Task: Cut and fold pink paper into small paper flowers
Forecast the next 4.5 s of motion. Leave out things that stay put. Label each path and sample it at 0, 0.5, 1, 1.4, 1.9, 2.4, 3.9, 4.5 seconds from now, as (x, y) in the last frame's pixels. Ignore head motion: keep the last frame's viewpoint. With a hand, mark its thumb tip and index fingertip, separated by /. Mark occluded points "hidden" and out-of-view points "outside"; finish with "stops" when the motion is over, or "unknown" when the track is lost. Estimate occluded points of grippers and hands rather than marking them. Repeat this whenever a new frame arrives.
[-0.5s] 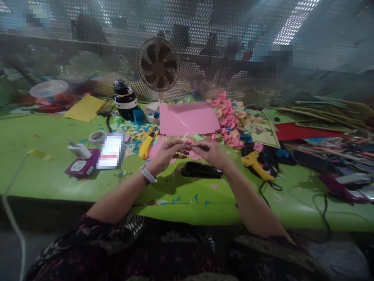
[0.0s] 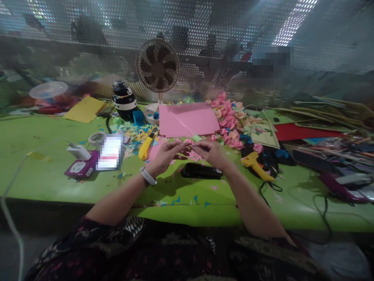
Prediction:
thin paper strip: (188, 144) (187, 147) (187, 151) (194, 156) (188, 147) (187, 142) (184, 143) (184, 146)
left hand: (188, 144)/(189, 146) (189, 143)/(188, 149) (190, 147)/(186, 153) (193, 150)/(190, 156) (186, 142)/(182, 148) (186, 143)/(185, 144) (186, 141)/(183, 143) (186, 142)/(182, 144)
right hand: (191, 147)/(190, 151) (190, 151)/(189, 154) (187, 152)/(185, 143) (196, 140)/(196, 143) (189, 143)/(191, 150) (190, 145)/(190, 149) (190, 146)/(190, 149) (188, 148)/(186, 150)

